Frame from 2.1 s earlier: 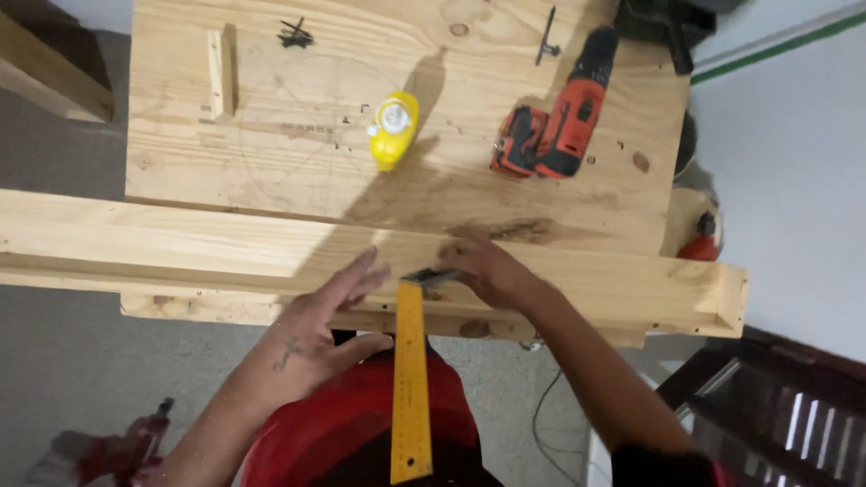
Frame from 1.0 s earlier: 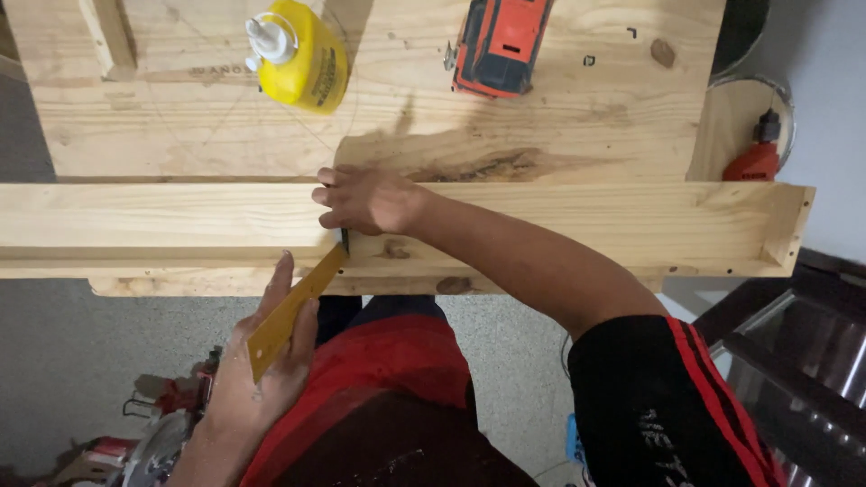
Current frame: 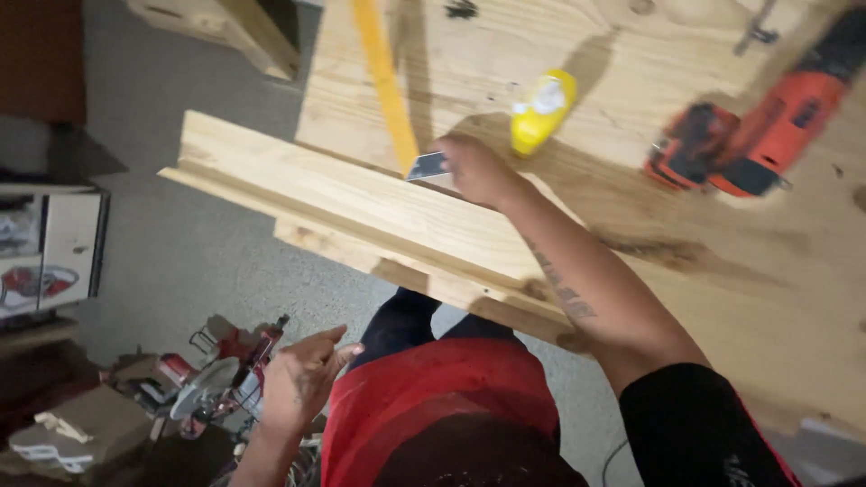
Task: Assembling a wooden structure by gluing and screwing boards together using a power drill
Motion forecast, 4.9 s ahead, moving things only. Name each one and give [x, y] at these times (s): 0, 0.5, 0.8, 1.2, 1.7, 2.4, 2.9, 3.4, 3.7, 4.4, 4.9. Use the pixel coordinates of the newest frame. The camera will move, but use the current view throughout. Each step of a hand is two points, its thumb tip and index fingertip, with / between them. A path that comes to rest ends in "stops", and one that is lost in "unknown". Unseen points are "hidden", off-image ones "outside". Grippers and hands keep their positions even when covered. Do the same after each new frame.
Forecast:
yellow try square with black handle: [390, 101] [428, 108] [421, 93] stops
long pine board assembly: [494, 264] [494, 264] [441, 213] [435, 217] [429, 208] [449, 208] [448, 222] [442, 237] [432, 239] [435, 210] [433, 206]
left hand: [356, 353]/[326, 359] [296, 277]/[291, 253] [306, 219]/[309, 214] [309, 216]/[308, 213] [300, 211]/[307, 211] [319, 219]/[320, 210] [322, 229]/[324, 220] [318, 227]/[320, 221] [316, 223]/[316, 222] [319, 226]/[321, 217] [322, 224]/[324, 216]
right hand: [451, 165]/[432, 155] [440, 159]/[441, 138] [364, 255]/[365, 223] [344, 235]/[348, 223] [343, 242]/[351, 225] [348, 248]/[357, 225] [327, 249]/[355, 217] [462, 21]/[451, 6] [476, 15]/[470, 8] [315, 220]/[316, 213] [312, 228]/[309, 224]

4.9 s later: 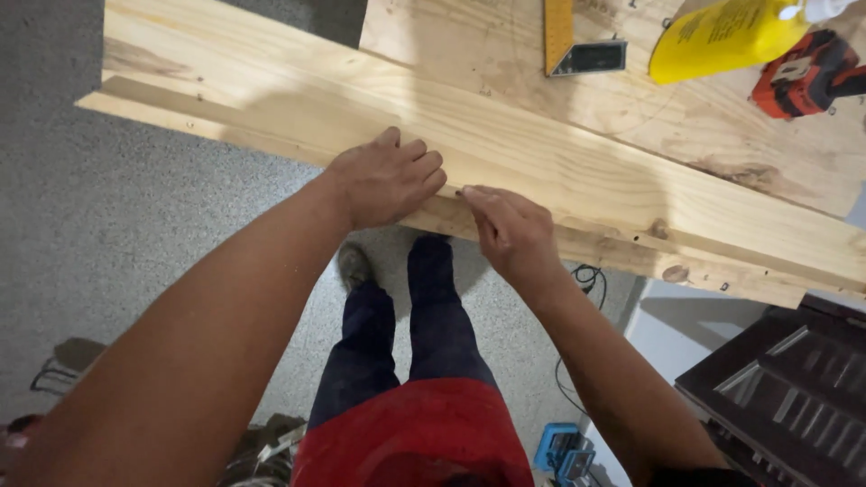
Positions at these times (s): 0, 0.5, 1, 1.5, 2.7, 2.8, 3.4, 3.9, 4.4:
long pine board assembly: [494, 156] [505, 162] [512, 166] [512, 162] [462, 145] stops
orange and black cordless drill: [825, 78] [825, 78] [827, 92] outside [621, 263] [623, 267] [623, 257] [635, 254] [608, 265]
right hand: [463, 202]/[457, 195] [529, 206]/[541, 171] [843, 65]/[855, 64] outside/[794, 238] [548, 285]/[568, 334] [550, 285]/[581, 347] [571, 290]/[597, 322] [582, 288]/[581, 283] [558, 281]/[559, 281]

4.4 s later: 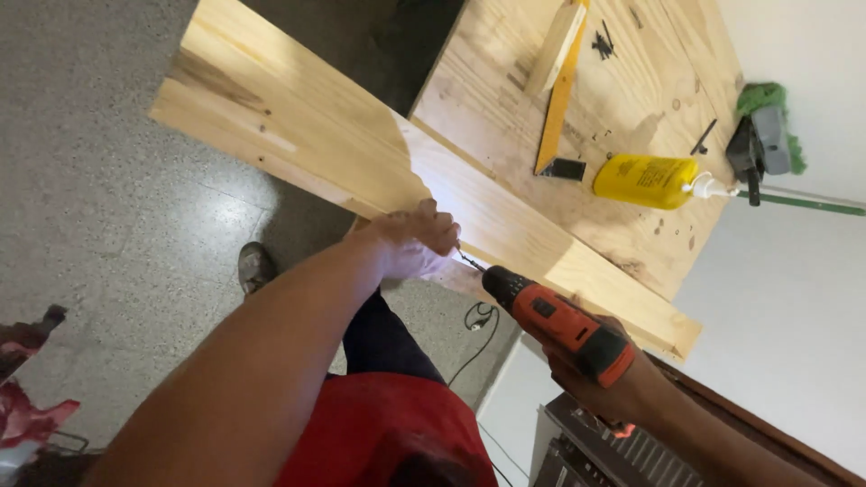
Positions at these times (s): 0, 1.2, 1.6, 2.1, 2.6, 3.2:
long pine board assembly: [467, 210] [472, 209] [473, 210] [475, 210] [470, 210] [494, 230]
orange and black cordless drill: [568, 335] [562, 321] [560, 320] [559, 317] [557, 307] [711, 380]
left hand: [425, 245]/[418, 242] [440, 244]/[430, 244] [444, 240]/[434, 244] [440, 245]/[436, 243] [439, 243]/[437, 242] [427, 246]/[430, 238]
right hand: [549, 351]/[547, 350] [550, 343]/[542, 336] [543, 333]/[544, 337] [543, 336]/[549, 340] [547, 330]/[547, 325] [686, 356]/[662, 367]

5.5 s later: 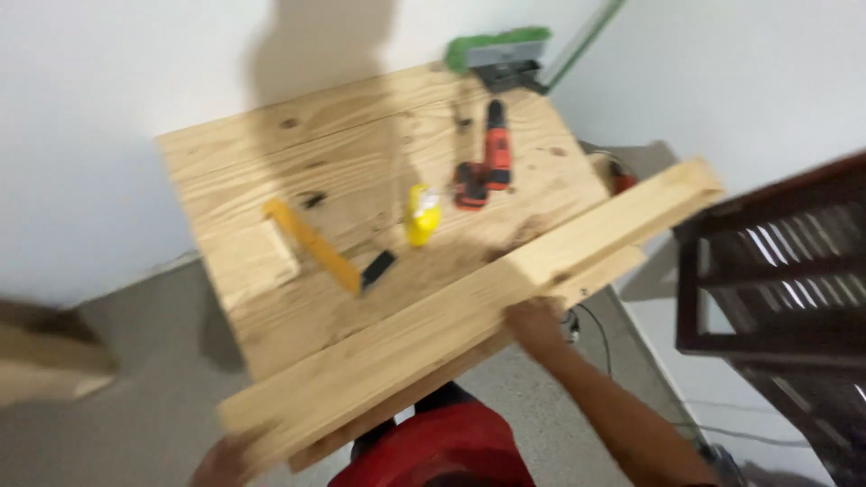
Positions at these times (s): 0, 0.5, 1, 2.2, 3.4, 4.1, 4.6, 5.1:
long pine board assembly: [480, 300] [512, 280] [498, 281] stops
small wooden block: [280, 249] [280, 249] [280, 249] [263, 388] [250, 408] [247, 410] [252, 410] [259, 409]
left hand: [252, 445]/[260, 430] [264, 411]/[282, 404] [277, 264]/[267, 281] [277, 395]/[272, 398] [275, 432]/[273, 434] [268, 448]/[262, 443] [272, 436]/[267, 446] [279, 425]/[285, 442]
right hand: [508, 322]/[505, 314] [535, 316]/[536, 299] [513, 297]/[496, 283] [272, 389]/[265, 360] [258, 400]/[253, 354] [257, 402]/[248, 365] [259, 404]/[249, 366] [262, 400]/[243, 371]

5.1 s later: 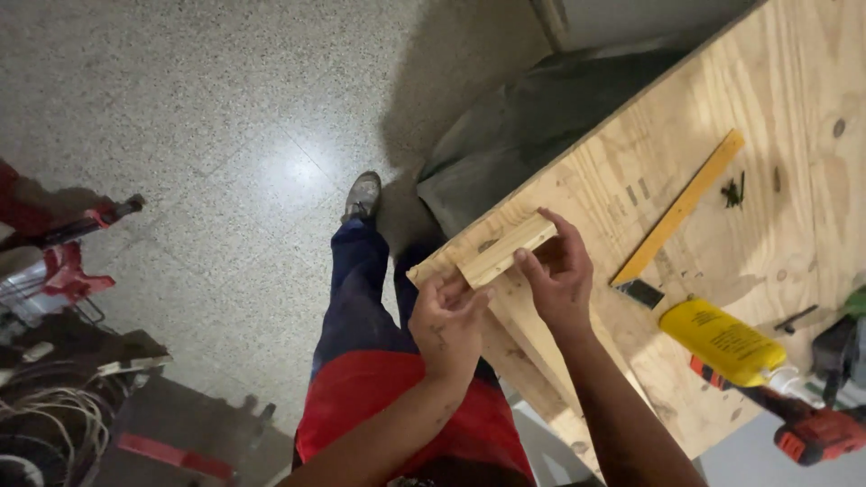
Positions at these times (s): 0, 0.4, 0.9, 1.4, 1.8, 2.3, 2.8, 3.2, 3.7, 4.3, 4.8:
long pine board assembly: [595, 399] [595, 399] [595, 399] [595, 399] [595, 399] [589, 378] [593, 370] [609, 385] [603, 376] [595, 376] [617, 411]
small wooden block: [507, 250] [514, 250] [513, 251] [513, 252] [514, 252] [571, 224] [560, 215] stops
left hand: [495, 285]/[452, 272] [495, 284]/[463, 273] [510, 286]/[472, 275] [510, 287]/[477, 283] [508, 287]/[470, 282] [507, 272]/[482, 275] [494, 274]/[482, 278] [491, 280]/[481, 279] [488, 275]/[480, 284] [494, 281]/[486, 287] [488, 301]/[489, 305]
right hand: [517, 248]/[547, 209] [532, 248]/[552, 208] [521, 249]/[542, 208] [524, 250]/[545, 209] [525, 249]/[546, 209] [584, 224]/[601, 203] [580, 295]/[584, 287] [507, 356]/[521, 331] [510, 337]/[524, 317] [515, 345]/[525, 327] [566, 392]/[574, 360]

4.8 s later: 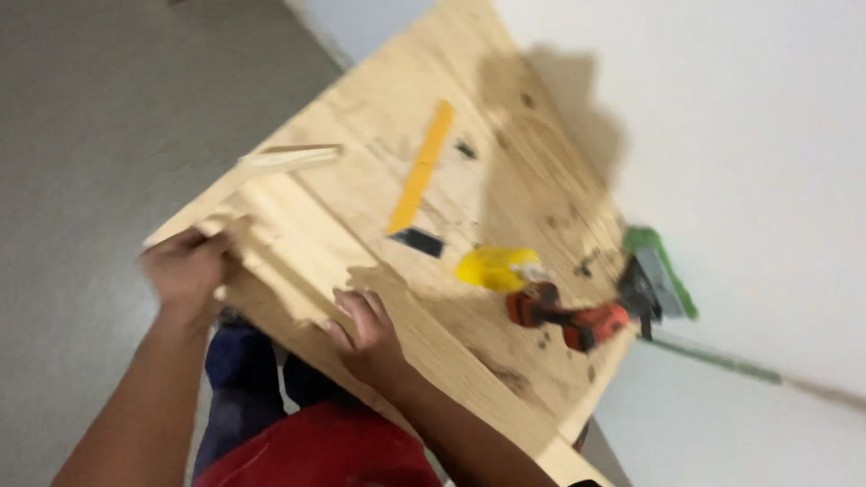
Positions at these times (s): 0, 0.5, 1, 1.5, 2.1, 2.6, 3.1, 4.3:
long pine board assembly: [440, 372] [451, 372] [414, 380] [400, 384] [368, 392] [359, 396] [365, 393] [410, 364]
black screw: hidden hidden hidden [420, 124] [260, 252] stops
left hand: [224, 238]/[227, 243] [223, 222]/[212, 234] [236, 218]/[228, 219] [236, 221]/[228, 227] [225, 218]/[210, 228] [227, 220]/[210, 224] [234, 219]/[218, 221] [236, 212]/[217, 229]
right hand: [331, 323]/[340, 293] [468, 150]/[470, 152] [478, 131]/[483, 134] [427, 132]/[418, 127] [244, 258]/[248, 254] [230, 264]/[240, 257] [229, 266]/[242, 256] [536, 318]/[564, 314]

